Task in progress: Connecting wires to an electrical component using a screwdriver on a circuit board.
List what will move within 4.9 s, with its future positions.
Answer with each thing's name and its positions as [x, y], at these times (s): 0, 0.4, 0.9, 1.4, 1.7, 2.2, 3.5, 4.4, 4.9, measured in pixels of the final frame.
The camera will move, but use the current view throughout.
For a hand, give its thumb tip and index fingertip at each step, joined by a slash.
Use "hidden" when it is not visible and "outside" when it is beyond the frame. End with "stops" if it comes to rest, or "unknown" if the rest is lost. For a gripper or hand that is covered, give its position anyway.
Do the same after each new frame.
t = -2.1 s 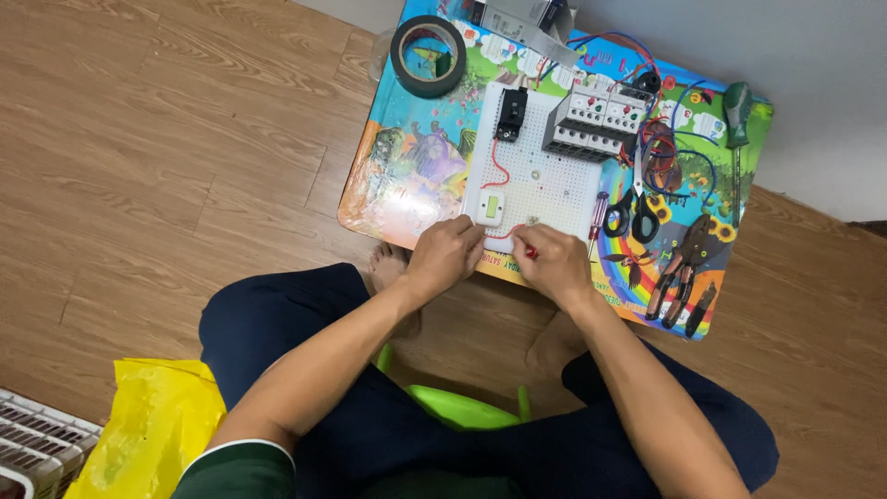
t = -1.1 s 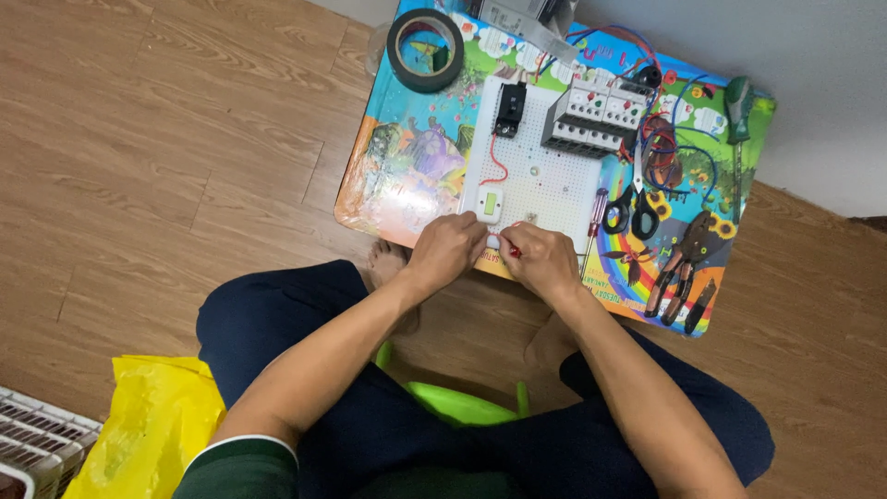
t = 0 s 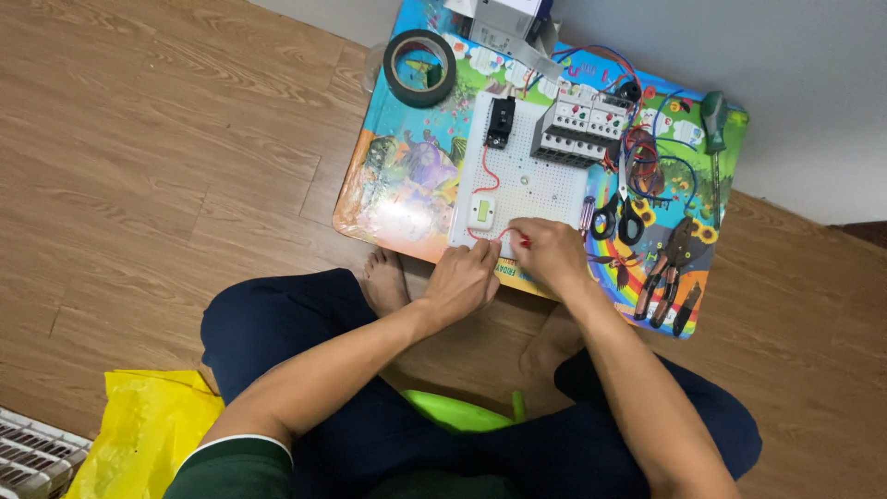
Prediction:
red clear-handled screwdriver: [524, 243] [511, 254] [503, 262] [513, 245] [528, 243] [862, 253] [533, 232] [582, 197] [645, 215]
left hand: [491, 274]/[496, 245] [486, 285]/[481, 248] [482, 289]/[486, 246] [487, 292]/[492, 259] [489, 294]/[499, 257] [494, 289]/[488, 280] [443, 217]/[445, 190] [495, 236]/[502, 210] [513, 232]/[517, 214]
right hand: [514, 234]/[509, 232] [502, 247]/[495, 242] [494, 252]/[497, 255] [510, 244]/[508, 242] [513, 240]/[514, 238] [785, 234]/[801, 236] [524, 235]/[517, 224] [571, 198]/[563, 192] [628, 220]/[651, 216]

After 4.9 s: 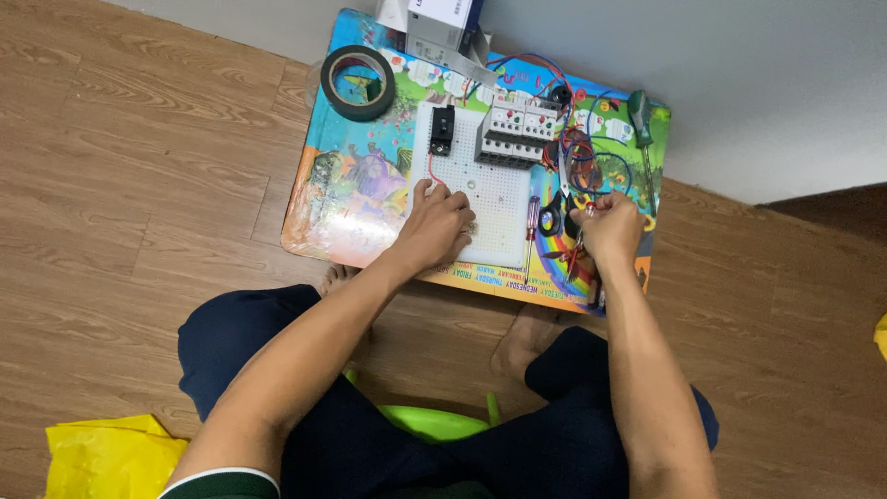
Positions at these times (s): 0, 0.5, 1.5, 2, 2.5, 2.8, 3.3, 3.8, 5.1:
red clear-handled screwdriver: [588, 212] [589, 212] [589, 223] [588, 230] stops
dark purple-handled screwdriver: [531, 227] [531, 227] [499, 205] [498, 212] [488, 220] [490, 218] [489, 222] [485, 222] [518, 204]
right hand: [575, 218]/[595, 212] [572, 214]/[593, 216] [523, 195]/[523, 172] [515, 203]/[512, 186] [500, 219]/[476, 206] [504, 216]/[483, 206] [490, 217]/[484, 210] [486, 219]/[476, 206] [532, 184]/[542, 174]

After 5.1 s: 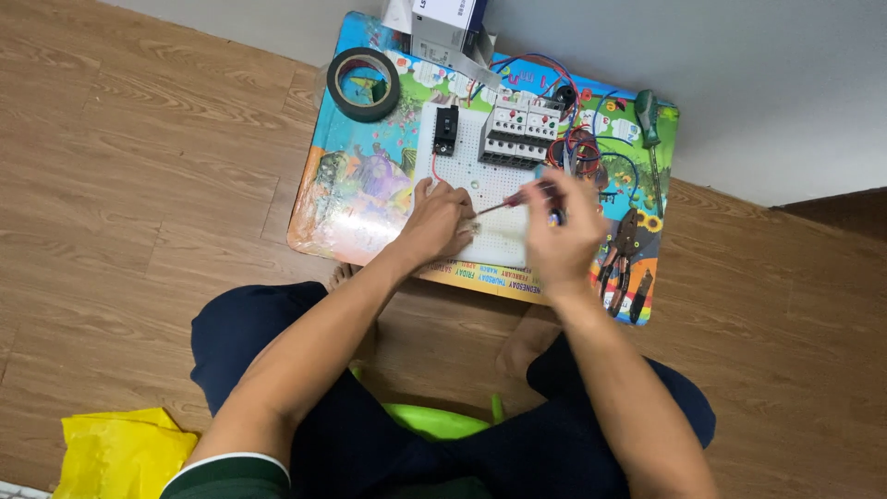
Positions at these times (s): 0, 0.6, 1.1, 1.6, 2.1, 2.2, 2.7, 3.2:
dark purple-handled screwdriver: [516, 200] [557, 202] [549, 230] [496, 237] [602, 213] [617, 204] [659, 199] [546, 225]
left hand: [468, 239]/[471, 219] [468, 232]/[470, 226] [430, 203]/[442, 196] [437, 214]/[449, 194] [457, 216]/[452, 193] [457, 213]/[450, 195] [454, 209]/[448, 195] [450, 193]/[444, 163]
right hand: [530, 181]/[539, 170] [584, 171]/[596, 161] [560, 193]/[551, 182] [482, 238]/[480, 223] [617, 181]/[618, 152] [636, 175]/[648, 148] [678, 167]/[712, 149] [534, 213]/[552, 202]

